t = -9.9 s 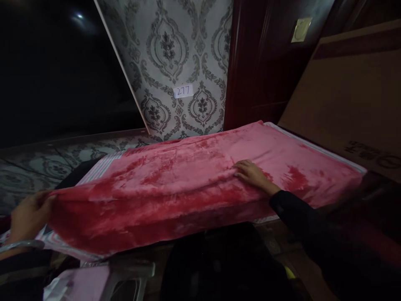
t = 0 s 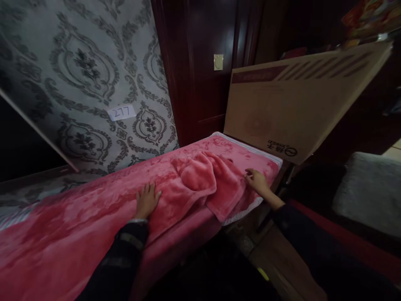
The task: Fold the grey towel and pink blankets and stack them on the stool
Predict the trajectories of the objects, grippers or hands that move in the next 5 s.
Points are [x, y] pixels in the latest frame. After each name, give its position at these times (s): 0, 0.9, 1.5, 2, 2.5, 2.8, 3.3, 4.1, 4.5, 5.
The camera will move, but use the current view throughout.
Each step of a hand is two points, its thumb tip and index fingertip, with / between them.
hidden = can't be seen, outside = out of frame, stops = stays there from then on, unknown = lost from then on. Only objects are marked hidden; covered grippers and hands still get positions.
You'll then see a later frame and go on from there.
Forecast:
pink fleece blanket: [154, 192] [151, 194] [157, 192] [156, 190] [120, 215] [129, 213] [132, 213] [135, 212] [135, 212] [144, 201]
left hand: [157, 191]/[152, 183] [159, 192]/[155, 185] [159, 193]/[155, 186] [159, 193]/[155, 186] [131, 220]/[133, 211] [142, 232]/[139, 228] [140, 230]/[140, 220] [141, 230]/[140, 223] [141, 230]/[138, 223] [139, 163]/[135, 156]
right hand: [242, 176]/[241, 172] [202, 187]/[199, 188] [224, 125]/[220, 126] [190, 95]/[192, 100] [183, 165]/[177, 163] [211, 192]/[204, 181] [229, 177]/[221, 173] [231, 190]/[226, 186] [224, 199]/[221, 187] [227, 151]/[227, 156]

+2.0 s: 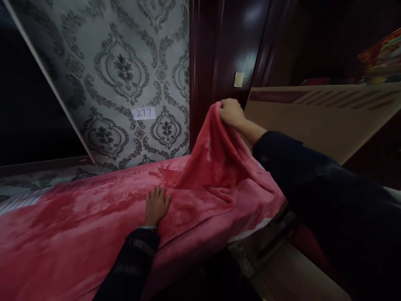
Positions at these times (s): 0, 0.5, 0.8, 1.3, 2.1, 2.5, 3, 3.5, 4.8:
pink fleece blanket: [169, 192] [134, 213] [141, 212] [145, 213] [147, 211] [147, 212] [159, 202] [173, 185] [174, 169]
left hand: [168, 196]/[165, 188] [143, 220]/[144, 210] [152, 234]/[148, 229] [150, 232]/[150, 221] [152, 232]/[150, 224] [151, 231]/[148, 224] [160, 163]/[157, 156] [202, 206]/[201, 194] [171, 182]/[165, 179]
right hand: [216, 106]/[216, 110] [201, 172]/[194, 168] [222, 203]/[215, 190] [243, 191]/[235, 185] [243, 204]/[237, 200] [234, 213]/[232, 199] [242, 164]/[242, 169] [274, 146]/[275, 145] unknown

